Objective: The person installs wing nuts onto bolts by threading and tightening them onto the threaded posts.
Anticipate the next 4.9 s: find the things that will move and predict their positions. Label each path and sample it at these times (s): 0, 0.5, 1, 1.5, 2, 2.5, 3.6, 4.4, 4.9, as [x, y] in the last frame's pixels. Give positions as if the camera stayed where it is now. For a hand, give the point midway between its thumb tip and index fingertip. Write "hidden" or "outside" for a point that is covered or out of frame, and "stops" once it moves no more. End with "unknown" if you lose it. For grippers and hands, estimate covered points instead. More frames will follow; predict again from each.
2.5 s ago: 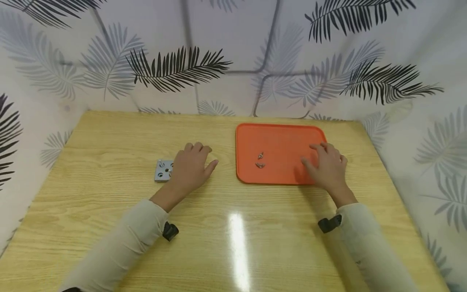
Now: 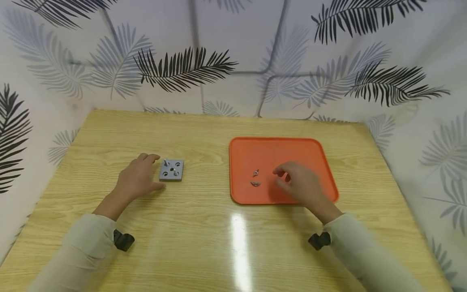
square metal plate with bolts: [171, 170] [172, 170] [185, 175] [202, 181] stops
small metal wing nut: [255, 183] [255, 183] [255, 183] [254, 183] [250, 184] [245, 185] [198, 169] stops
left hand: [170, 169] [176, 168] [188, 173] [203, 179] stops
right hand: [273, 174] [258, 182] [256, 184] [252, 183] [254, 181] [245, 183] [204, 168] stops

